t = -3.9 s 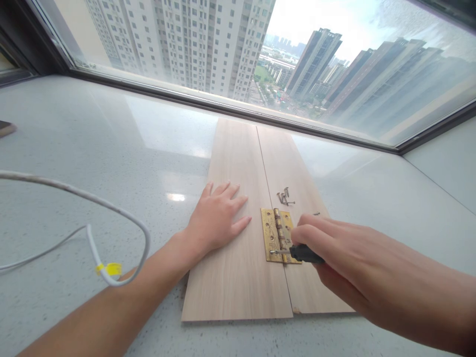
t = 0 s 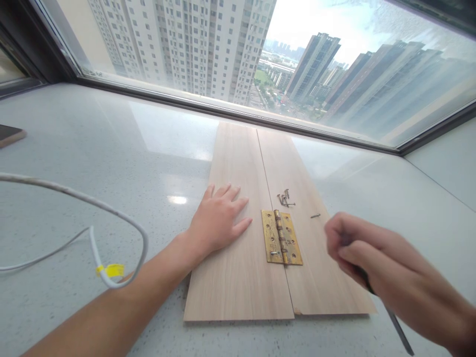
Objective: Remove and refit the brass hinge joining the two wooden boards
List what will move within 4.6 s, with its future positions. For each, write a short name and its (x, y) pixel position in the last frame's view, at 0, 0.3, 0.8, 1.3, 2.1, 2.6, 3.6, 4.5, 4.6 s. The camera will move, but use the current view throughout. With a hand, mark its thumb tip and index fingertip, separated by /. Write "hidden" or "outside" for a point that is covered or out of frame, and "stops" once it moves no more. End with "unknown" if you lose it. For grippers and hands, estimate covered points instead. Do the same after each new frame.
black-handled screwdriver: hidden hidden hidden (342, 239) (358, 250) (345, 263) (353, 257) (339, 258) (340, 258)
metal screw: (274, 253) (272, 253) (272, 253) (298, 210) (300, 225) (297, 230) hidden hidden hidden

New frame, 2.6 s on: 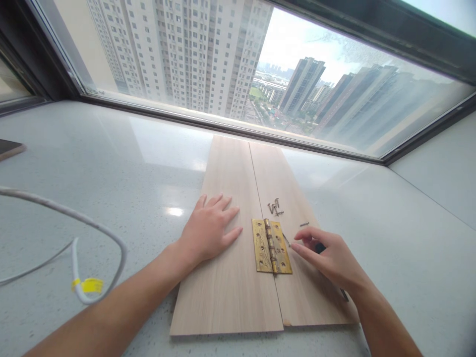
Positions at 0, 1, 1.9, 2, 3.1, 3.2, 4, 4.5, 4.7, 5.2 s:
black-handled screwdriver: (331, 270) (340, 265) (327, 265) (327, 266) (326, 267) (325, 266) (325, 268) (324, 267) (328, 255) (309, 253)
metal screw: (304, 224) (304, 224) (298, 225) (297, 227) (287, 227) (286, 226) (285, 226) (285, 227) (295, 222) (263, 223)
right hand: (294, 244)/(297, 246) (317, 221)/(313, 222) (304, 223)/(303, 226) (302, 224)/(302, 226) (293, 225)/(292, 229) (292, 224)/(291, 229) (291, 225)/(292, 231) (292, 225)/(291, 230) (296, 217)/(294, 222) (270, 220)/(264, 223)

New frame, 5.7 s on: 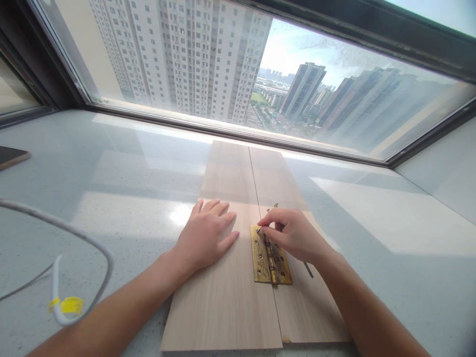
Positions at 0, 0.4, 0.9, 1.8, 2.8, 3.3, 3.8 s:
black-handled screwdriver: (306, 264) (308, 265) (307, 264) (327, 254) (310, 255) (311, 239) (316, 234)
metal screw: (259, 230) (259, 230) (259, 230) (280, 218) hidden hidden hidden
small pile of screws: (273, 207) (273, 207) (273, 207) (273, 207) (279, 207) (284, 211) (284, 211)
right hand: (263, 227)/(259, 232) (263, 228)/(258, 232) (264, 227)/(259, 231) (283, 210)/(289, 213) (275, 207)/(277, 210) (285, 199)/(277, 200) (285, 205)/(281, 207)

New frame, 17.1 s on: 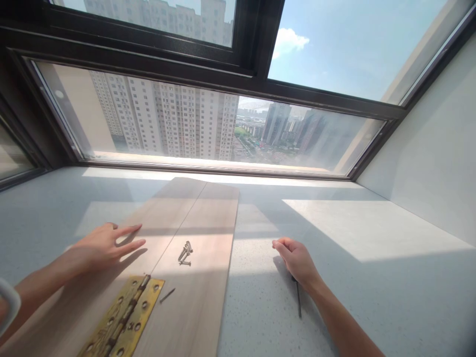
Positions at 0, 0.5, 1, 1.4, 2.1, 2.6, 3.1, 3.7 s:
black-handled screwdriver: (297, 288) (305, 297) (302, 300) (306, 297) (306, 295) (304, 289) (297, 275) (287, 271)
metal screw: (167, 296) (236, 288) (244, 256) (248, 253) (252, 253) (252, 252) (249, 240) (249, 239)
light wooden board: (128, 260) (162, 267) (182, 267) (191, 267) (196, 268) (196, 269) (199, 264) (199, 264)
light wooden board: (196, 265) (225, 267) (239, 266) (250, 266) (254, 266) (254, 267) (253, 261) (252, 261)
brass hinge: (126, 316) (185, 320) (210, 316) (227, 315) (233, 314) (233, 312) (231, 286) (230, 284)
small pile of screws: (185, 254) (216, 251) (231, 249) (240, 248) (245, 249) (244, 247) (242, 235) (241, 234)
left hand: (143, 238)/(140, 226) (158, 252)/(152, 240) (169, 251)/(164, 231) (175, 256)/(171, 234) (174, 260)/(174, 237) (176, 259)/(175, 235) (182, 243)/(179, 226) (184, 239)/(178, 226)
right hand: (274, 241)/(277, 254) (271, 249)/(268, 248) (267, 252)/(266, 242) (272, 250)/(273, 244) (276, 248)/(277, 248) (275, 247)/(277, 257) (272, 239)/(270, 238) (252, 240)/(252, 227)

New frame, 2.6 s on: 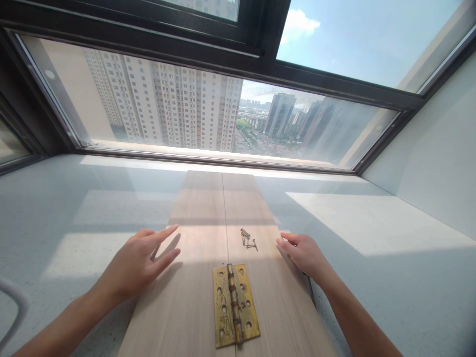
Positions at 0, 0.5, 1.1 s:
black-handled screwdriver: (309, 283) (301, 268) (291, 264)
metal screw: (255, 244) (252, 232) (252, 231)
brass hinge: (235, 302) (233, 277) (232, 276)
small pile of screws: (247, 239) (245, 227) (244, 225)
left hand: (177, 250)/(176, 226) (183, 234)/(180, 216) (185, 229)/(179, 217)
right hand: (279, 240)/(281, 250) (275, 231)/(273, 230) (255, 232)/(255, 219)

